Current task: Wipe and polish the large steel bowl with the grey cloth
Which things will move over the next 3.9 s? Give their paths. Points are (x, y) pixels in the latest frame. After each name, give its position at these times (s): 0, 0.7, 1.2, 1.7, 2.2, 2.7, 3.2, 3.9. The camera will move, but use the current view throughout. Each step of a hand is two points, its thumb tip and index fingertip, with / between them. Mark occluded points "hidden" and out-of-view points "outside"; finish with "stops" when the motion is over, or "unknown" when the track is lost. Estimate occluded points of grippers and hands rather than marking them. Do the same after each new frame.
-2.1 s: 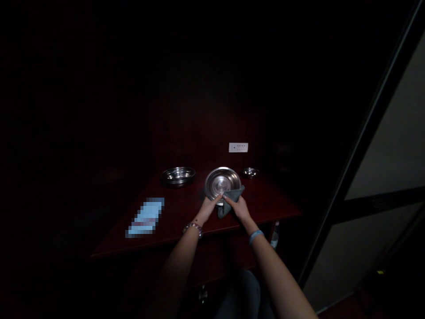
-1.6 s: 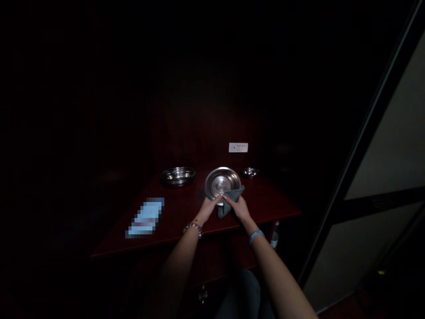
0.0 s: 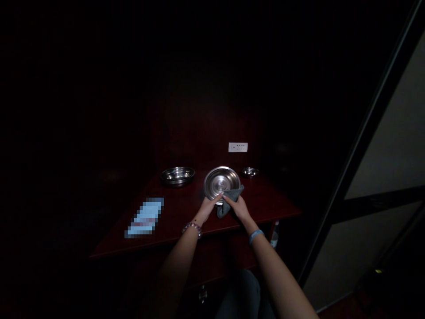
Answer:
right hand: (224, 197)/(226, 193) (225, 197)/(226, 194) (224, 197)/(226, 194) (225, 197)/(226, 193) (225, 196)/(226, 194) (230, 194)/(229, 196) (234, 193)/(233, 194) (235, 192)/(233, 193)

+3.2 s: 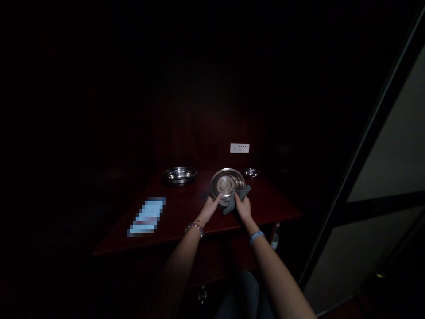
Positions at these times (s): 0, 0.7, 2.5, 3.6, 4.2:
left hand: (224, 195)/(222, 188) (224, 198)/(221, 188) (226, 198)/(217, 186) (214, 193)/(216, 190) (229, 199)/(218, 186)

